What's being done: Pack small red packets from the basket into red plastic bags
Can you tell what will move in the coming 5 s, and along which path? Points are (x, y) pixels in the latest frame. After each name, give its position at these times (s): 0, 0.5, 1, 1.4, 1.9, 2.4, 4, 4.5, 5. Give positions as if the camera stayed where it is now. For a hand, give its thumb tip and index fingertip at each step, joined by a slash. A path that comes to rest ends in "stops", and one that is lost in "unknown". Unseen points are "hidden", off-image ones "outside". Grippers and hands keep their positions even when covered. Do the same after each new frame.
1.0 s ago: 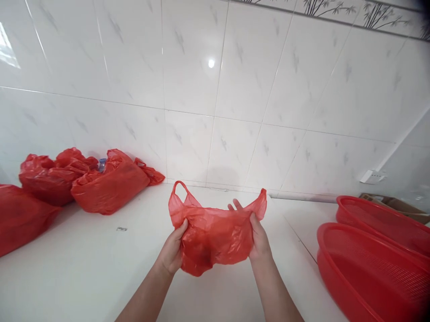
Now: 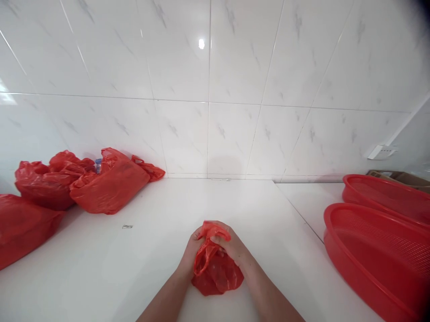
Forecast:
red plastic bag with packets: (216, 266) (220, 264) (216, 268) (218, 270) (221, 260) (212, 234) (90, 260) stops
red bag stuffed with spare bags: (24, 229) (24, 229) (24, 229) (24, 229) (24, 229) (24, 229) (24, 229) outside outside
left hand: (215, 236)/(214, 237) (219, 242)/(215, 220) (207, 229)/(210, 231) (211, 233)/(217, 230) (207, 234)/(206, 238) (182, 222)/(177, 219) unknown
right hand: (211, 234)/(207, 230) (219, 220)/(218, 228) (214, 234)/(218, 241) (221, 235)/(218, 227) (232, 217)/(226, 216) (255, 217)/(251, 214) (221, 229)/(220, 229) (222, 226)/(220, 229) (222, 223)/(220, 229)

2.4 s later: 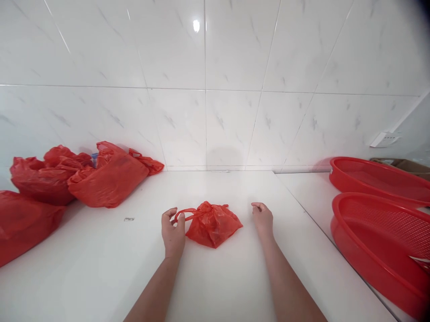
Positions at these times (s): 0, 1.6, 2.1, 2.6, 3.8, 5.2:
red plastic bag with packets: (212, 224) (91, 255) stops
red bag stuffed with spare bags: (24, 225) (24, 225) outside outside (212, 177) (202, 174)
right hand: (255, 207)/(251, 205) (221, 220)/(220, 220) (222, 217)/(221, 220) (222, 214)/(221, 220) (220, 206)/(222, 191) (280, 211)/(275, 214)

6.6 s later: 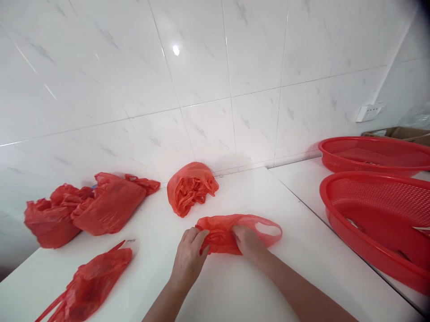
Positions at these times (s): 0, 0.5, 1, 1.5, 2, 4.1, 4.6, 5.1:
thin red plastic bag: (232, 233) (222, 231) (225, 237) (226, 243) (221, 240) (226, 252) (222, 251) (224, 249)
left hand: (203, 243)/(208, 234) (186, 264)/(187, 256) (223, 258)/(228, 253) (199, 246)/(200, 229) (199, 261)/(203, 227) (189, 237)/(188, 241) (185, 237)/(185, 243) (183, 238)/(185, 244)

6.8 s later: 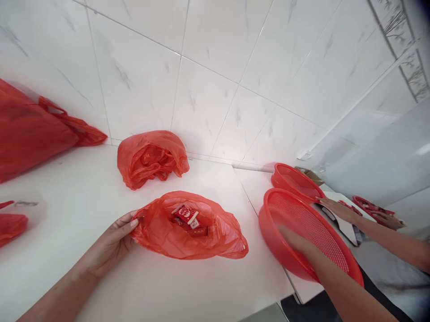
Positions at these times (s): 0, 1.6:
right hand: (279, 220)/(279, 228) (287, 249)/(274, 234)

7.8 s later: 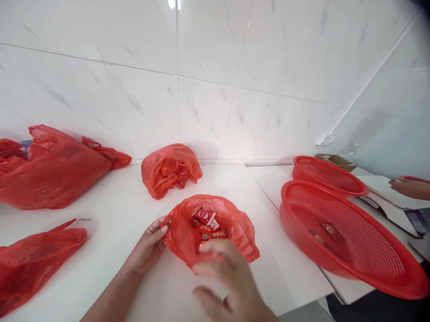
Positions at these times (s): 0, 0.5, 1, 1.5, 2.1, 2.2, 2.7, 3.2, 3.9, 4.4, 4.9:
thin red plastic bag: (210, 229) (216, 221) (208, 221) (200, 221) (200, 219) (199, 221) (197, 227) (195, 233) (203, 240) (197, 241) (198, 243)
left hand: (170, 227)/(173, 220) (175, 188)/(173, 184) (153, 190)/(155, 177) (181, 227)/(181, 214) (180, 209)/(185, 210) (181, 211)/(186, 212) (179, 212)/(185, 212) (182, 214)/(182, 219) (202, 237)/(194, 210) (188, 219)/(192, 215) (190, 224)/(188, 228)

